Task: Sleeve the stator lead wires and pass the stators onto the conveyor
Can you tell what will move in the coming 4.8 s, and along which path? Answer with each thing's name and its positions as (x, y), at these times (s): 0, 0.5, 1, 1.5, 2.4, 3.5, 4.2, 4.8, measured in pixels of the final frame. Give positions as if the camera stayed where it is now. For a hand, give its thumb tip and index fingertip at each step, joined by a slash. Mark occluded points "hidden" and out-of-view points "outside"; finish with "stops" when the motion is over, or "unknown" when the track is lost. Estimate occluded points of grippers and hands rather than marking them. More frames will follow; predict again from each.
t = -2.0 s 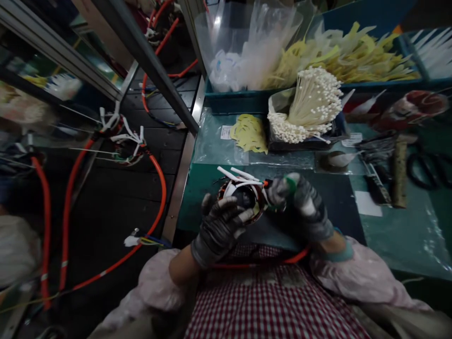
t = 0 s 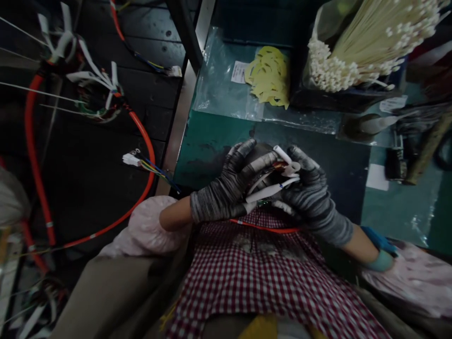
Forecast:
stator with white sleeved leads and orange cable: (267, 179) (274, 173) (283, 172) (262, 148) stops
green curved circuit board: (264, 202) (260, 193) (265, 190) (246, 155) (273, 162) hidden hidden hidden
white cable tie: hidden hidden hidden hidden hidden (304, 178) (272, 147) (277, 173)
left hand: (259, 204)/(278, 161) (280, 201)/(262, 153) (284, 193)/(278, 146) (263, 160)/(266, 123) (262, 173)/(266, 167) (271, 176)/(268, 168) (274, 176)/(270, 171) (269, 180)/(266, 173)
right hand: (266, 191)/(285, 150) (284, 187)/(292, 155) (288, 187)/(281, 174) (274, 153)/(263, 151) (350, 126)/(351, 112) (366, 185)/(375, 193) (271, 151)/(266, 157) (285, 162)/(280, 159)

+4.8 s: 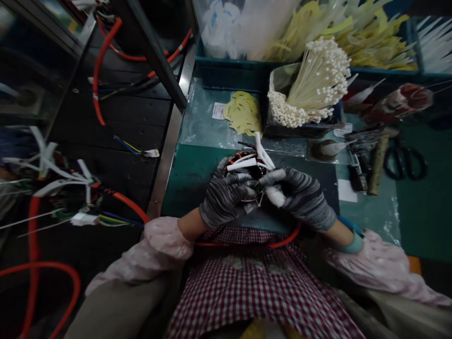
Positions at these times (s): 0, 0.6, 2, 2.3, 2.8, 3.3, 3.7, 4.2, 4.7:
green curved circuit board: hidden hidden (254, 187) (253, 186) (257, 182) (256, 180) (255, 183) (256, 180) (257, 177)
white cable tie: (260, 198) (259, 198) (275, 182) (273, 181) (273, 164) stops
white cable tie: hidden hidden hidden hidden hidden (263, 213) (252, 181) (246, 200) (248, 193)
left hand: (255, 203)/(252, 197) (256, 201)/(253, 197) (230, 197)/(237, 191) (240, 196)/(239, 189) (244, 202)/(242, 193) stops
right hand: (266, 187)/(260, 186) (264, 196)/(258, 194) (247, 156)/(248, 136) (277, 129)/(284, 125) (357, 139)/(350, 135) (294, 228)/(275, 234) (249, 192)/(249, 179) (248, 189)/(242, 186) (246, 205)/(242, 200)

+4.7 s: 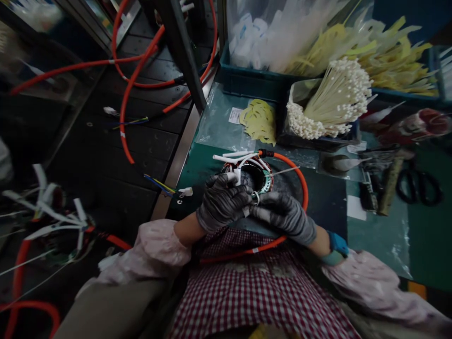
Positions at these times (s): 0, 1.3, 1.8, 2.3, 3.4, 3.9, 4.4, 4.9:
stator with white sleeved leads and orange cable: (250, 180) (248, 178) (254, 203) (255, 207) (288, 192) (289, 186) (277, 192) (276, 195)
green curved circuit board: (266, 183) (259, 188) (271, 216) hidden (286, 207) (293, 202) (286, 207) (283, 210)
white cable tie: (285, 170) (280, 167) (299, 231) (292, 230) hidden (319, 203) (305, 232) hidden
white cable tie: (256, 198) (249, 199) (261, 248) (265, 254) (300, 234) (303, 229) (263, 246) (263, 248)
small white glue bottle: (346, 164) hidden (271, 234) (275, 237) (319, 212) (352, 206) (352, 160) (360, 163)
left hand: (249, 206)/(251, 199) (251, 168)/(242, 159) (255, 210)/(257, 188) (249, 223)/(261, 198) (315, 178)/(299, 173) (317, 174)/(298, 167) (276, 193)/(277, 173) (281, 209)/(289, 177)

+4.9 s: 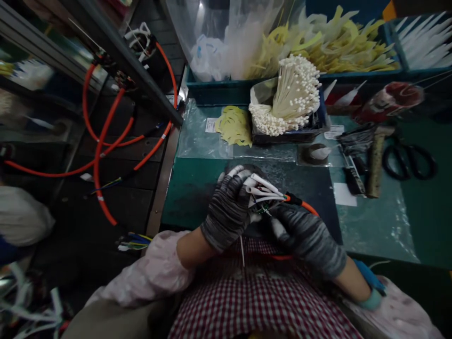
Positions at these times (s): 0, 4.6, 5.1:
stator with white sleeved leads and orange cable: (254, 196) (72, 286) (72, 286)
stator with white sleeved leads and orange cable: hidden (139, 148) (179, 183)
right hand: (272, 218)/(262, 214) (115, 146)/(112, 136) (158, 181)/(173, 174)

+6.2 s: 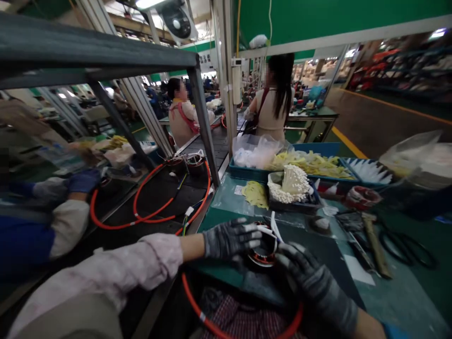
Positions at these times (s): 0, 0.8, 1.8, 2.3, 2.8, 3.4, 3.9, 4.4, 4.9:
stator with white sleeved leads and orange cable: (263, 247) (256, 250) (253, 250) (258, 246) (254, 241) (254, 241) (255, 243) (253, 246) (251, 240)
green curved circuit board: hidden hidden (282, 258) (310, 257) (279, 235) (288, 232) (295, 230) (273, 246) hidden
yellow curved insulation piece: hidden hidden hidden hidden hidden (249, 194) (267, 245) hidden hidden
left hand: (242, 255)/(252, 244) (242, 248)/(244, 258) (273, 237)/(278, 234) (290, 266)/(289, 251) (233, 199)/(241, 198) (253, 189)/(249, 190) (256, 264)/(263, 247) (249, 272)/(265, 263) (247, 256)/(247, 219)
right hand: (285, 262)/(269, 252) (259, 246)/(259, 250) (290, 274)/(280, 268) (300, 264)/(299, 253) (272, 244)/(265, 234) (261, 262)/(261, 255) (298, 231)/(291, 237) (272, 254)/(265, 245) (247, 260)/(244, 252)

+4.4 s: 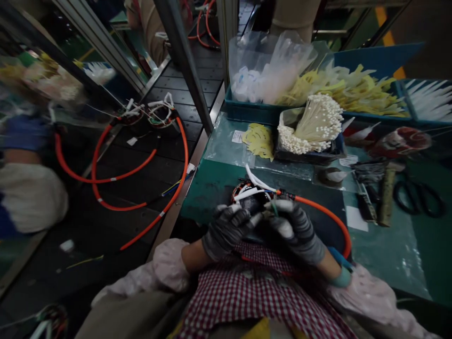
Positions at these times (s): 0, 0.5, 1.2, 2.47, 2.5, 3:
stator with white sleeved leads and orange cable: (250, 201) (248, 197) (253, 215) (269, 220) (271, 220) (287, 219)
left hand: (245, 222)/(262, 218) (243, 213)/(245, 176) (251, 238)/(249, 200) (275, 245)/(261, 210) (276, 244)/(264, 211) (284, 233)/(293, 204)
right hand: (272, 215)/(264, 206) (243, 216)/(240, 207) (254, 239)/(243, 235) (274, 230)/(275, 205) (275, 232)/(277, 206) (288, 235)/(281, 216)

